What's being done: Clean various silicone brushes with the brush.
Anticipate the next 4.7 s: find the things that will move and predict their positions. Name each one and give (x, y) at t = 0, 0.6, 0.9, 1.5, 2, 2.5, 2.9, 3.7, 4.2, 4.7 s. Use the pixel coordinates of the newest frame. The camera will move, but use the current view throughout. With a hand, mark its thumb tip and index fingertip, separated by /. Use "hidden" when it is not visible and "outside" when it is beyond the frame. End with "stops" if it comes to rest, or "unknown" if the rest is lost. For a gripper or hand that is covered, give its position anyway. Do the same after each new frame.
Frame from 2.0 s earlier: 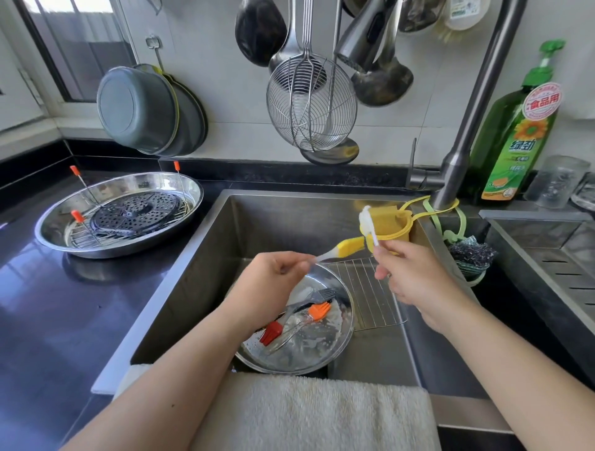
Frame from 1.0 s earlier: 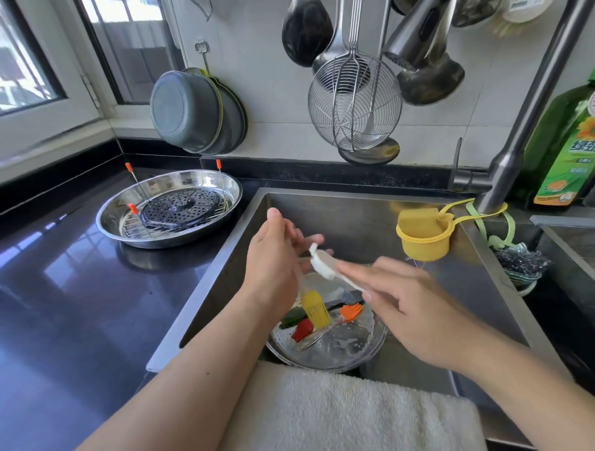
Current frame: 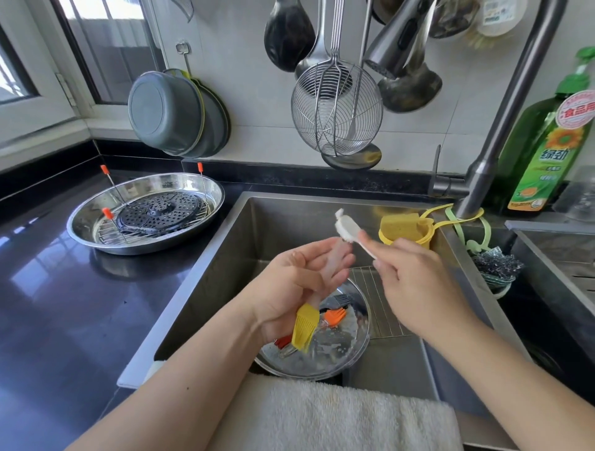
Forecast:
white cleaning brush: (351, 231) (331, 258) (327, 265) (325, 268) (318, 273) (300, 282) (295, 297) (295, 323) (290, 282) (303, 268)
yellow silicone brush with clear handle: (322, 284) (312, 299) (310, 297) (310, 295) (312, 290) (295, 297) (287, 309) (257, 266) (285, 258) (299, 241)
left hand: (325, 299)/(345, 248) (323, 299)/(346, 252) (325, 298)/(345, 251) (322, 297)/(343, 244) (312, 251)/(342, 238) (298, 239)/(318, 238) (272, 233)/(282, 228) (231, 226)/(247, 222) (277, 231)/(297, 231) (288, 237)/(319, 235)
right hand: (376, 260)/(360, 225) (364, 276)/(338, 250) (361, 282)/(335, 256) (363, 287)/(337, 261) (354, 297)/(329, 265) (334, 308)/(306, 277) (333, 317)/(301, 292) (330, 332)/(300, 315) (324, 306)/(298, 279) (332, 294)/(309, 268)

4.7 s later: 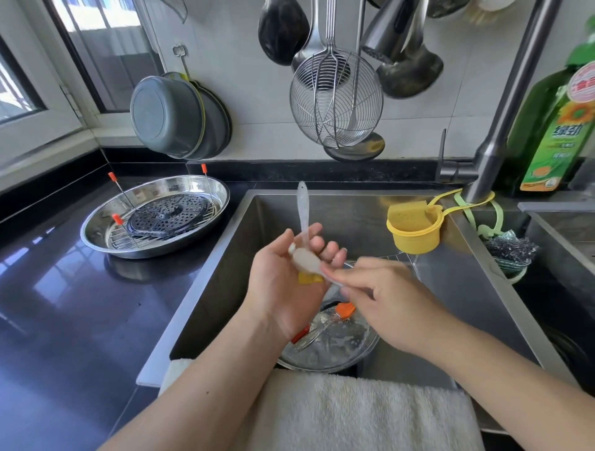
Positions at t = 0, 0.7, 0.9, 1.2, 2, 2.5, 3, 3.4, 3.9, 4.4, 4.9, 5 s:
white cleaning brush: (311, 262) (310, 286) (311, 282) (309, 285) (309, 284) (321, 284) (310, 272) (313, 282) (332, 260) (372, 222) (355, 239) (376, 235)
yellow silicone brush with clear handle: (305, 235) (292, 231) (293, 230) (291, 230) (294, 249) (288, 254) (297, 232) (306, 235) (331, 245) (337, 267) (325, 272) (329, 279)
left hand: (294, 232)/(324, 228) (308, 239)/(320, 230) (312, 237)/(319, 229) (311, 237)/(321, 229) (304, 237)/(314, 230) (296, 236)/(308, 230) (312, 238)/(334, 227) (317, 243)/(336, 233) (347, 288)/(355, 245) (345, 305)/(373, 255) (336, 305)/(369, 266) (341, 310)/(369, 281)
right hand: (341, 287)/(316, 262) (348, 295)/(317, 280) (347, 297)/(317, 281) (345, 300)/(315, 284) (343, 300)/(314, 280) (358, 298)/(331, 279) (346, 290)/(317, 268) (350, 301)/(320, 281) (365, 285)/(340, 263) (397, 244)/(381, 215) (384, 258)/(362, 235) (400, 252)/(380, 230)

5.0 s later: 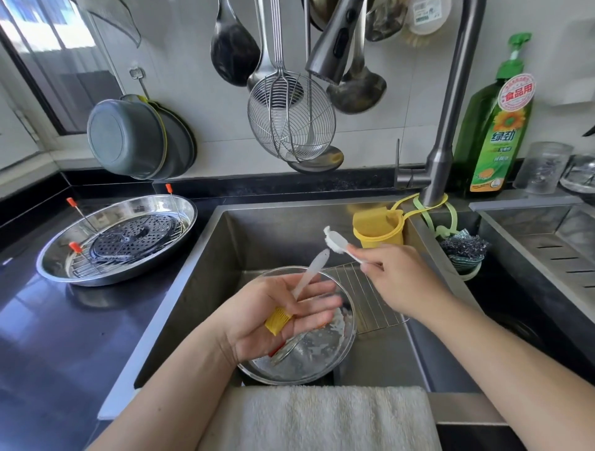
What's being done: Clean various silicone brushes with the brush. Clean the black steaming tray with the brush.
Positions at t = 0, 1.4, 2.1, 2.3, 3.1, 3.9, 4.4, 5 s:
white cleaning brush: (339, 244) (208, 224) (222, 219) (217, 222) (314, 228) (280, 256) (308, 223) (291, 238)
yellow silicone brush with clear handle: (298, 289) (296, 325) stops
black perforated steaming tray: (132, 237) (132, 237) (144, 228) (148, 227) (275, 268) (306, 269) (308, 267) (303, 273)
left hand: (307, 320)/(333, 290) (151, 249)/(161, 220) (146, 252)/(151, 224) (143, 244)/(154, 215) (253, 260)/(259, 251) (274, 269)/(289, 253) (275, 262)/(290, 251) (275, 261)/(291, 249)
right hand: (363, 258)/(343, 238) (233, 234)/(210, 221) (246, 230)/(221, 214) (241, 232)/(217, 216) (338, 249)/(317, 219) (311, 279)/(283, 247) (333, 252)/(319, 215) (318, 266)/(294, 230)

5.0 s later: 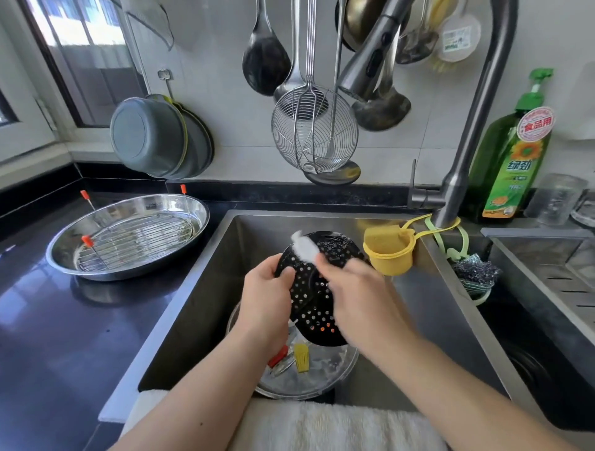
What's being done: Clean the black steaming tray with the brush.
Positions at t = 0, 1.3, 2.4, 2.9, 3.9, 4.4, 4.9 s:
white cleaning brush: (307, 249) (300, 259) (292, 277) (293, 271) (319, 266) (324, 251) (309, 268)
black perforated steaming tray: (323, 285) (328, 277) (298, 256) (302, 260) (288, 265) (306, 257) (299, 254)
left hand: (287, 271)/(305, 260) (300, 304)/(320, 255) (263, 269)/(274, 252) (261, 265)/(274, 249) (248, 257)/(260, 245) (277, 252)/(296, 245) (278, 253)/(293, 240)
right hand: (332, 279)/(311, 241) (335, 277)/(308, 249) (336, 288)/(301, 261) (331, 286)/(301, 261) (350, 287)/(327, 254) (346, 278)/(333, 244) (314, 295)/(308, 262)

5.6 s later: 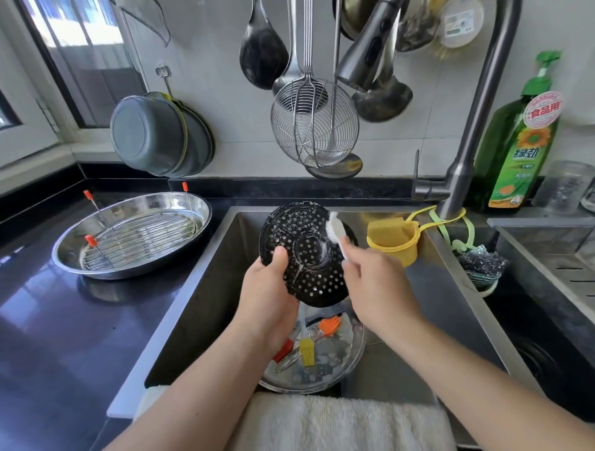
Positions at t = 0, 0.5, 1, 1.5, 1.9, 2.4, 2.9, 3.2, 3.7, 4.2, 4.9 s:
white cleaning brush: (337, 232) (320, 243) (308, 253) (346, 228) (317, 240) (312, 244) (304, 260) (304, 268) (302, 268) (321, 243) (319, 254)
black perforated steaming tray: (309, 252) (313, 254) (306, 254) (310, 259) (305, 255) (299, 259) (289, 266) (278, 259) (278, 259) (281, 262) (274, 260)
left hand: (284, 248)/(298, 240) (289, 251)/(310, 242) (281, 248)/(301, 241) (275, 245)/(293, 241) (268, 236)/(288, 236) (261, 233)/(281, 235) (250, 235)/(267, 236) (237, 236)/(253, 234) (234, 236)/(252, 236) (235, 236)/(254, 240) (229, 233)/(250, 237)
right hand: (348, 256)/(342, 229) (329, 265)/(323, 240) (321, 278)/(311, 246) (361, 257)/(349, 227) (344, 260)/(325, 234) (342, 261)/(322, 238) (332, 276)/(310, 253) (336, 280)/(313, 257) (330, 286)/(307, 260) (353, 261)/(331, 237) (349, 272)/(327, 246)

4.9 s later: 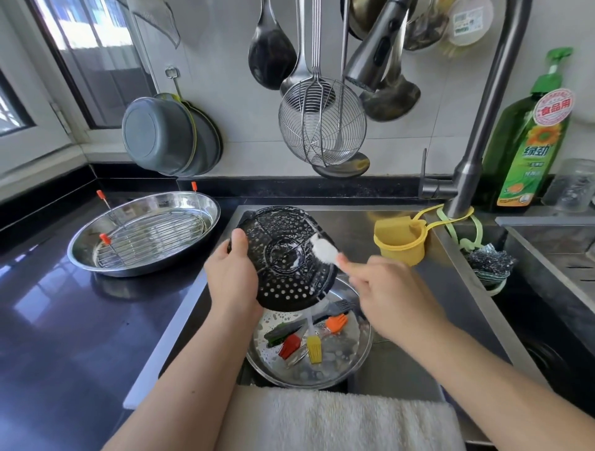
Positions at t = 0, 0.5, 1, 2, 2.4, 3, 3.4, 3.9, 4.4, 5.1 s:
white cleaning brush: (326, 252) (327, 263) (338, 230) (287, 282) (313, 240) (299, 251) (316, 236) (341, 219) (307, 253) (294, 257)
black perforated steaming tray: (283, 258) (268, 252) (310, 271) (280, 243) (292, 229) (337, 247) (354, 255) (344, 272) (348, 266) (344, 258)
left hand: (238, 231)/(258, 235) (222, 231)/(244, 240) (269, 227)/(289, 242) (229, 233)/(250, 229) (246, 232)/(271, 224) (282, 239)/(317, 236) (324, 256)/(343, 248) (316, 282)/(328, 246) (322, 288)/(334, 253) (309, 287)/(318, 255)
right hand: (356, 270)/(335, 245) (353, 282)/(333, 256) (361, 255)/(346, 228) (318, 298)/(292, 273) (345, 266)/(323, 232) (323, 278)/(306, 250) (342, 260)/(323, 227) (364, 245)/(347, 214) (330, 278)/(312, 247) (318, 284)/(296, 257)

